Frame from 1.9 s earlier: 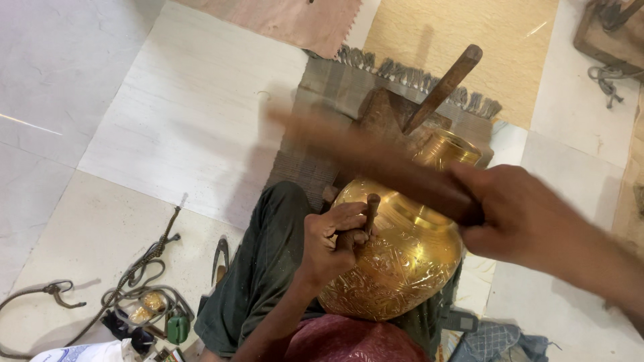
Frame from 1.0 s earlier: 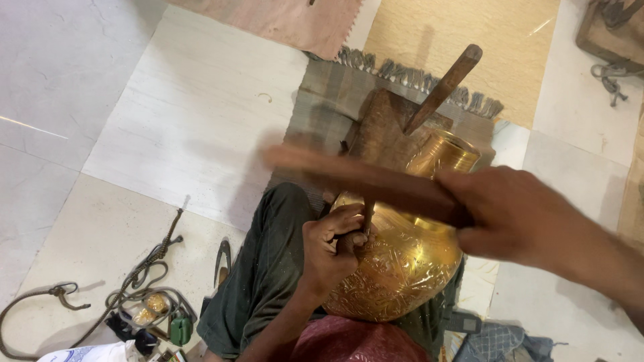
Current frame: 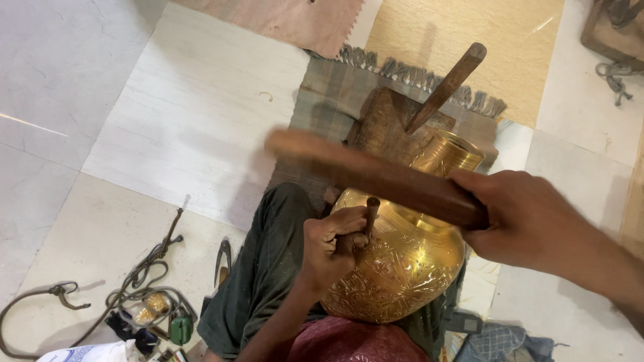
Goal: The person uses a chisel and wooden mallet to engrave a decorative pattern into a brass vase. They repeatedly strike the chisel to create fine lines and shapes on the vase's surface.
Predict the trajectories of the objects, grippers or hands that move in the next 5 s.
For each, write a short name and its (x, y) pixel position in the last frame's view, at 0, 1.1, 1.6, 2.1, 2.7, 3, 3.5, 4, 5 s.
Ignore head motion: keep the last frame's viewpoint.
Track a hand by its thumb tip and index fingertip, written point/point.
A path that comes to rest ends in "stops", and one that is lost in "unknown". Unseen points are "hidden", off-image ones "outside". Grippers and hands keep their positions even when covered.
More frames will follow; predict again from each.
wooden mallet stick: (378, 179) (384, 165) (388, 198) (396, 163) (378, 217) (374, 213) (419, 181) (399, 165) (354, 176)
small metal chisel: (370, 217) (368, 225) (368, 228) (368, 230) (365, 244) (364, 242) (348, 199) (351, 206) (347, 214)
left hand: (359, 228)/(371, 208) (357, 229)/(371, 220) (358, 238)/(361, 230) (354, 230)/(363, 230) (353, 235)/(370, 229) (347, 233)/(366, 236) (356, 218)/(356, 197) (347, 224)/(356, 196) (338, 227)/(347, 199)
right hand: (464, 234)/(451, 207) (469, 241)/(461, 214) (494, 250)/(479, 216) (471, 242)/(472, 213) (477, 257)/(463, 223) (475, 261)/(465, 232) (436, 264)/(448, 248) (449, 235)/(452, 208) (443, 211)/(430, 191)

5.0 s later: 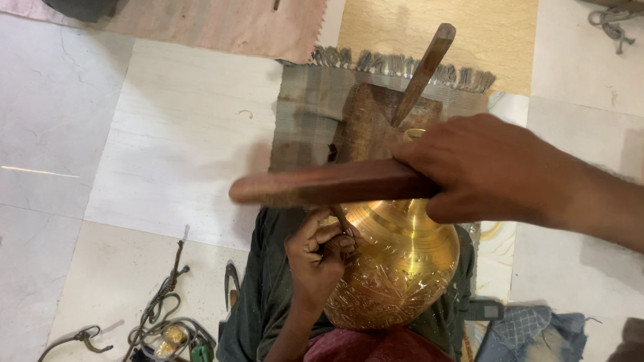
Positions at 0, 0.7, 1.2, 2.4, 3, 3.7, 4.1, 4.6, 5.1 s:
wooden mallet stick: (340, 184) (342, 183) (340, 163) (380, 197) (403, 203) (416, 183) (467, 179) (472, 211) (483, 224)
small metal chisel: (343, 220) (345, 221) (342, 215) (365, 230) (372, 233) (384, 219) (396, 222) (402, 227) (407, 231)
left hand: (337, 235)/(341, 205) (336, 234)/(344, 205) (336, 230)/(344, 208) (344, 235)/(365, 223) (348, 234)/(369, 222) (361, 228)/(380, 216) (363, 236)/(391, 216) (369, 229)/(400, 216) (378, 230)/(404, 219)
right hand: (436, 207)/(420, 186) (456, 207)/(440, 193) (457, 198)/(445, 182) (496, 235)/(487, 223) (518, 252)/(506, 214) (510, 244)/(498, 216) (519, 261)/(527, 236) (567, 280)/(560, 246) (576, 295)/(572, 264)

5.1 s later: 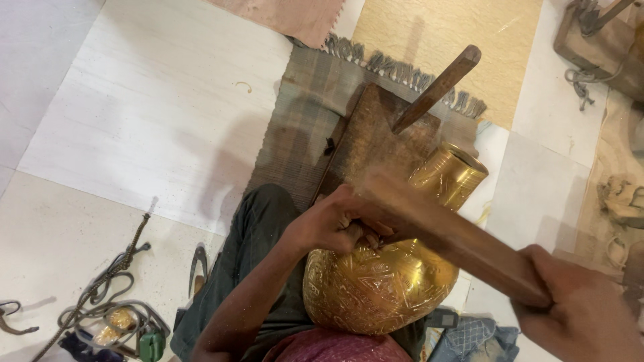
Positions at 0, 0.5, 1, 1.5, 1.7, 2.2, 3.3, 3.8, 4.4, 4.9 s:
wooden mallet stick: (455, 239) (506, 226) (474, 229) (457, 294) (415, 286) (422, 274) (417, 288) (380, 257) (356, 257) (361, 251)
small metal chisel: (394, 237) (403, 230) (383, 200) (318, 110) (352, 116) (339, 123) (324, 252) (327, 256) hidden hidden
engraved brass vase: (387, 254) (387, 254) (387, 254) (376, 241) (377, 243) (383, 254) (408, 258) stops
left hand: (365, 233)/(394, 226) (373, 239)/(404, 221) (370, 210)/(387, 199) (335, 126)/(331, 104) (368, 122)/(372, 95) (351, 145)/(353, 114) (342, 261)/(336, 246) (329, 264)/(331, 248) (331, 261)/(335, 248) (336, 261)/(342, 228)
right hand: (525, 313)/(526, 285) (510, 290)/(534, 264) (501, 297)/(513, 272) (394, 324)/(405, 317) (368, 326)/(375, 318) (371, 311)/(380, 298) (380, 327)/(390, 321) (415, 324)/(431, 295) (481, 323)/(472, 273) (477, 319)/(464, 261)

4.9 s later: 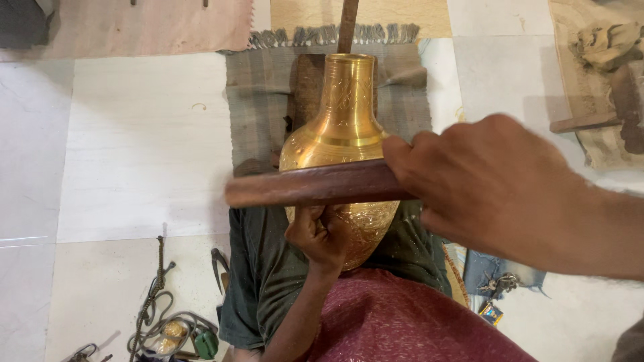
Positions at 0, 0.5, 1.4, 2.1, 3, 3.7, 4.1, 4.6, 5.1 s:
wooden mallet stick: (327, 184) (268, 184) (297, 182) (323, 186) (274, 168) (309, 173) (262, 140) (273, 153) (316, 179)
small metal chisel: hidden hidden hidden hidden (320, 202) (319, 204) (320, 188) (324, 194) (299, 183)
left hand: (325, 210)/(315, 179) (324, 209)/(320, 197) (319, 202)/(322, 187) (317, 201)/(315, 185) (315, 198)/(319, 182) (318, 197)/(322, 182) (319, 199)/(322, 179) (324, 191)/(324, 188) (324, 202)/(319, 184)
right hand: (448, 195)/(419, 153) (414, 196)/(396, 157) (415, 188)/(392, 149) (427, 190)/(410, 168) (420, 194)/(407, 160) (427, 188)/(418, 167) (415, 196)/(396, 162) (421, 188)/(397, 161) (425, 206)/(422, 178)

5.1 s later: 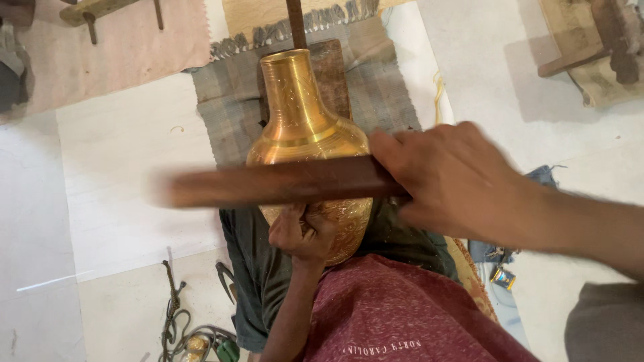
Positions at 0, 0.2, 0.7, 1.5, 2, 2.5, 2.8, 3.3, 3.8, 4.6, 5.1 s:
wooden mallet stick: (287, 182) (320, 145) (408, 192) (324, 141) (333, 136) (343, 141) (331, 160) (329, 157) (322, 156) (327, 176) (327, 177)
small metal chisel: (278, 187) (267, 185) (313, 171) (323, 182) (334, 181) (321, 187) (323, 191) (319, 191) (326, 195) (316, 205) hidden
left hand: (308, 201)/(299, 184) (290, 188)/(282, 180) (306, 189)/(309, 173) (298, 199)/(316, 181) (306, 207)/(324, 172) (299, 198)/(313, 182) (299, 208)/(317, 186) (302, 203)/(313, 180) (301, 211)/(319, 184) (298, 217)/(315, 190) (299, 213)/(315, 192)
right hand: (402, 187)/(392, 160) (411, 198)/(403, 170) (407, 245)/(417, 233) (437, 187)/(440, 158) (432, 193)/(431, 170) (441, 194)/(442, 175) (434, 196)/(432, 172) (436, 203)/(429, 174) (427, 190)/(424, 167) (428, 201)/(423, 179) (432, 204)/(427, 175)

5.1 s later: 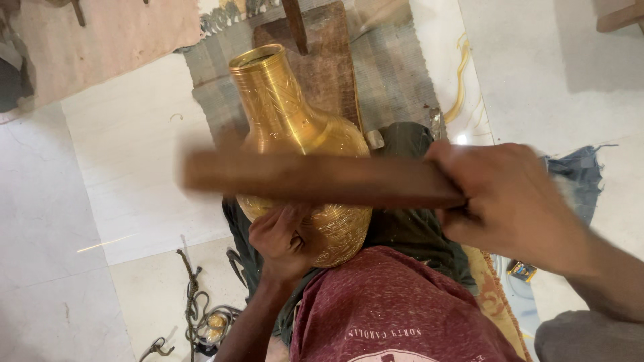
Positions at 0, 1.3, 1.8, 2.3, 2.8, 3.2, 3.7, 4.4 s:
wooden mallet stick: (324, 178) (409, 136) (414, 180) (356, 152) (346, 165) (407, 147) (373, 145) (270, 135)
small metal chisel: hidden (262, 185) (319, 193) (321, 186) (321, 192) (276, 177) (292, 183) (302, 181)
left hand: (299, 211)/(313, 192) (288, 198)/(267, 183) (297, 204)/(312, 184) (298, 206)/(313, 175) (304, 206)/(320, 182) (294, 189)/(282, 170) (293, 204)/(283, 173) (301, 211)/(294, 175)
right hand: (440, 209)/(436, 175) (404, 213)/(410, 196) (419, 232)/(432, 219) (455, 202)/(448, 173) (428, 208)/(422, 182) (412, 215)/(421, 204) (407, 204)/(411, 175) (399, 138)/(383, 130)

